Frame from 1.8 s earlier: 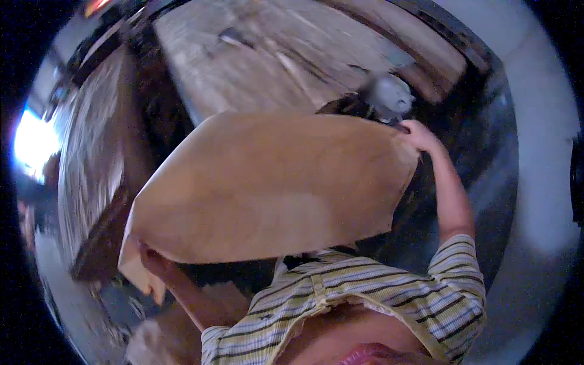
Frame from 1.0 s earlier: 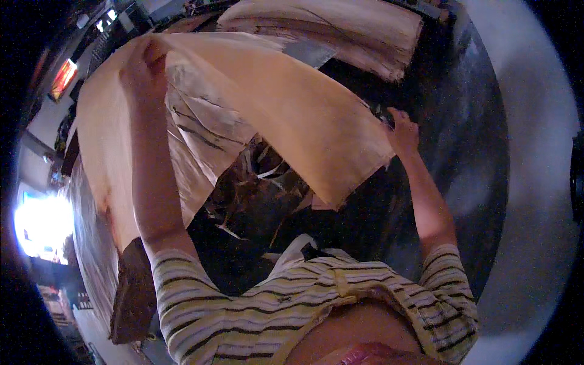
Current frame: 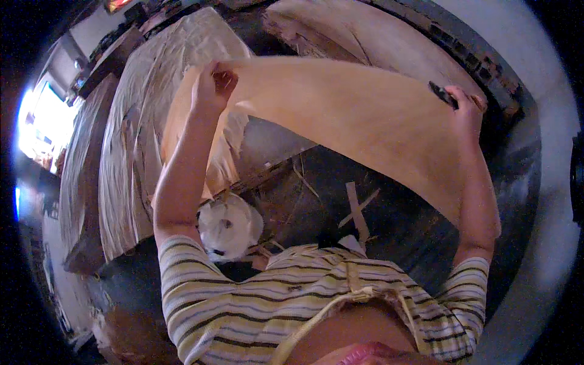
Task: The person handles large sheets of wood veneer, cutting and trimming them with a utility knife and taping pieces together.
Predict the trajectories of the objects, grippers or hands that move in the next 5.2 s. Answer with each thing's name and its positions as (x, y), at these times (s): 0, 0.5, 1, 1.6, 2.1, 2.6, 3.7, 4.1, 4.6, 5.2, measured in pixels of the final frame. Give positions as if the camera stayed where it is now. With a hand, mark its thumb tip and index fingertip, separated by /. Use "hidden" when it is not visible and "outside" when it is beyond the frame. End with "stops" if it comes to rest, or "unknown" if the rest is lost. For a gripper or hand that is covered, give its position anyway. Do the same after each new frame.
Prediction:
large wood veneer sheet: (301, 96) (330, 70) (276, 56) (209, 85) (216, 80) (215, 133) (253, 97) (243, 99) (243, 106) (272, 37)
black utility knife: (443, 95) (407, 9) outside outside (200, 1) (227, 57) (267, 43) (264, 50) (265, 52) (273, 24)
left hand: (215, 61)/(223, 66) (228, 102)/(202, 89) (195, 104)/(193, 104) (98, 228)/(88, 236) (300, 241)/(292, 256) (301, 208)/(293, 208) (322, 222)/(317, 224) (313, 206)/(311, 206) (316, 217)/(309, 217) (208, 51)/(187, 54)
right hand: (449, 99)/(447, 86) (415, 15)/(409, 6) outside (216, 1)/outside (197, 4)/(195, 2) (230, 55)/(225, 55) (267, 50)/(266, 52) (264, 55)/(264, 57) (264, 58)/(264, 58) (296, 32)/(243, 26)

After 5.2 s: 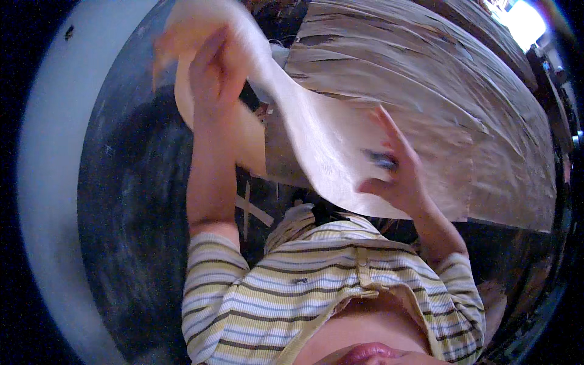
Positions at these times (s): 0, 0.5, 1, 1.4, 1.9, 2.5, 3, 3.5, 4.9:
large wood veneer sheet: (297, 119) (370, 36) (422, 27) (359, 75) (364, 121) (364, 130) (361, 130) (356, 137) (359, 172)
black utility knife: (381, 160) (474, 136) (526, 122) (489, 169) (478, 192) (460, 192) (457, 191) (460, 202) (296, 37)
left hand: (214, 40)/(223, 27) (388, 140)/(398, 117) (264, 19)/(279, 20) (257, 95)/(255, 94) (265, 141)/(267, 142) (253, 129)/(251, 132) (251, 129)/(247, 125) (238, 138)/(235, 134) (289, 46)/(273, 37)
right hand: (356, 189)/(380, 110) outside (505, 103)/(502, 106) (487, 150)/(484, 155) (466, 173)/(464, 176) (453, 181)/(450, 186) (453, 176)/(452, 176) (450, 187)/(451, 195) (286, 34)/(293, 32)

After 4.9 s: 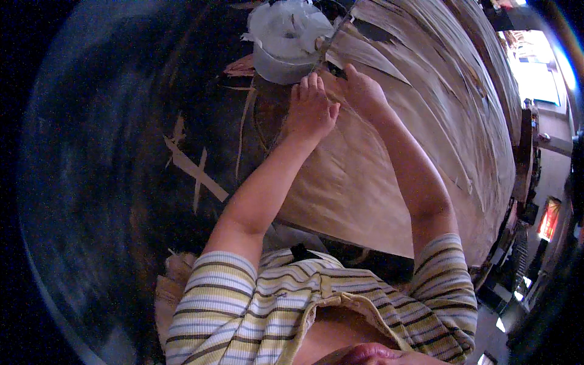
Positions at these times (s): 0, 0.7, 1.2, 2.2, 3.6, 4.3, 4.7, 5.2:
black utility knife: (338, 71) (383, 133) (395, 190) (439, 278) (424, 227) (424, 227) (424, 227) (416, 208)
pointed veneer offcut: hidden hidden hidden hidden (446, 217) (446, 204) (484, 233) (448, 229)
left hand: (337, 104)/(319, 76) (320, 101)/(307, 78) (367, 172)/(369, 151) (368, 184)/(379, 165) (346, 156)/(347, 140) (347, 152)/(347, 134) (335, 141)/(335, 123) (327, 123)/(329, 107)
right hand: (338, 82)/(345, 78) (381, 140)/(379, 124) (385, 178)/(386, 174) (424, 270)/(428, 264) (423, 180)/(426, 173) (454, 184)/(455, 181) (486, 206)/(487, 206) (395, 193)/(396, 189)

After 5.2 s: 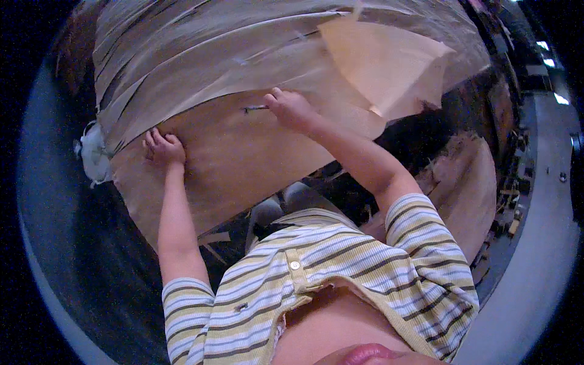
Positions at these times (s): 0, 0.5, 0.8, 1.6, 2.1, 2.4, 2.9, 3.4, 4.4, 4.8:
black utility knife: (265, 107) (428, 140) (406, 120) (407, 71) (379, 137) (392, 135) (385, 139) (439, 148) (472, 105) (495, 95)
pointed veneer offcut: (388, 68) (388, 68) (365, 70) (386, 59) (432, 72) (432, 72) (432, 72) (432, 72) (441, 74) (448, 75)
left hand: (166, 135)/(154, 127) (277, 146)/(270, 125) (266, 149)/(258, 127) (265, 146)/(256, 126) (264, 147)/(256, 126) (267, 146)/(261, 125) (269, 141)/(264, 121) (382, 92)/(377, 71) (432, 58)/(426, 45) (419, 54)/(411, 42)
right hand: (274, 109)/(270, 105) (405, 133)/(407, 136) (380, 119)/(381, 122) (374, 82)/(376, 77) (372, 140)/(368, 131) (377, 135)/(379, 129) (367, 144)/(368, 139) (424, 142)/(418, 146) (455, 102)/(451, 104) (472, 89)/(471, 89)

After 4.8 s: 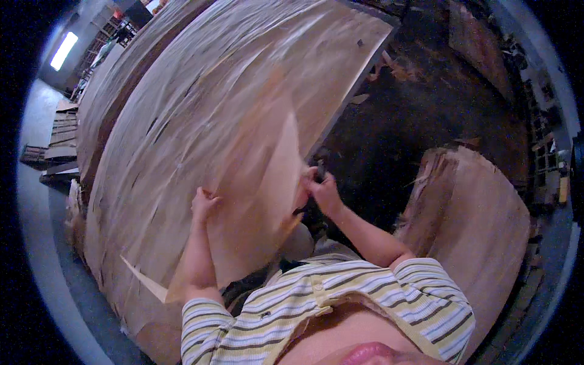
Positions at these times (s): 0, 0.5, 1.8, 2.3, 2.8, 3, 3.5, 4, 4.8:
black utility knife: (320, 172) (401, 73) (437, 85) (396, 66) (385, 96) (410, 92) (442, 65) (411, 94) (450, 75)
pointed veneer offcut: (251, 201) (318, 127) (373, 59) (388, 74) (395, 76) (394, 125) stops
ragged veneer scrap: hidden hidden (393, 137) (434, 130) stops
left hand: (218, 199)/(206, 192) (281, 131)/(260, 124) (355, 66)/(348, 64) (374, 92)/(370, 84) (369, 104)/(362, 95) (379, 97)/(370, 90) (406, 98)/(393, 92) (415, 96)/(402, 90) (428, 86)/(424, 76)
right hand: (304, 179)/(304, 177) (380, 88)/(384, 85) (433, 87)/(433, 88) (390, 67)/(391, 72) (395, 100)/(392, 97) (416, 95)/(412, 91) (443, 71)/(439, 70) (414, 93)/(409, 93) (453, 79)/(450, 76)

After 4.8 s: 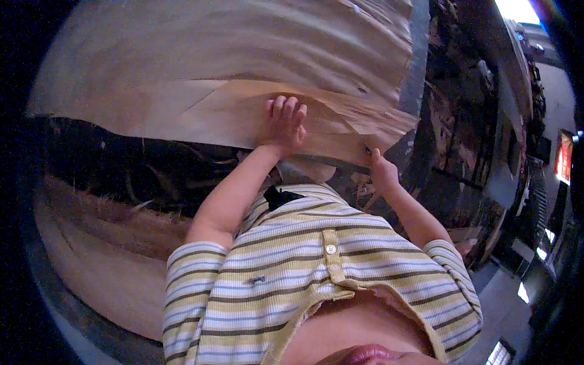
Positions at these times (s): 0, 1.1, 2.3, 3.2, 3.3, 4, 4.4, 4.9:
black utility knife: (370, 152) (372, 186) (306, 79) (331, 77) stops
narrow veneer strip: (365, 117) (327, 166) hidden (449, 123) (449, 123) hidden hidden hidden
white tape strip: hidden hidden hidden hidden hidden (406, 5) (409, 5) (424, 37)
left hand: (298, 125)/(304, 108) (286, 120)/(292, 104) (237, 174)/(236, 167) (385, 70)/(383, 59) (385, 70)/(384, 60) (416, 67)/(415, 61) (439, 36)/(437, 30) (422, 46)/(414, 46)
right hand: (370, 161)/(373, 152) (369, 178)/(363, 170) (318, 84)/(316, 70) (419, 110)/(418, 108) (420, 99)/(418, 96) (413, 12)/(414, 8) (412, 14)/(411, 11) (432, 23)/(428, 21)

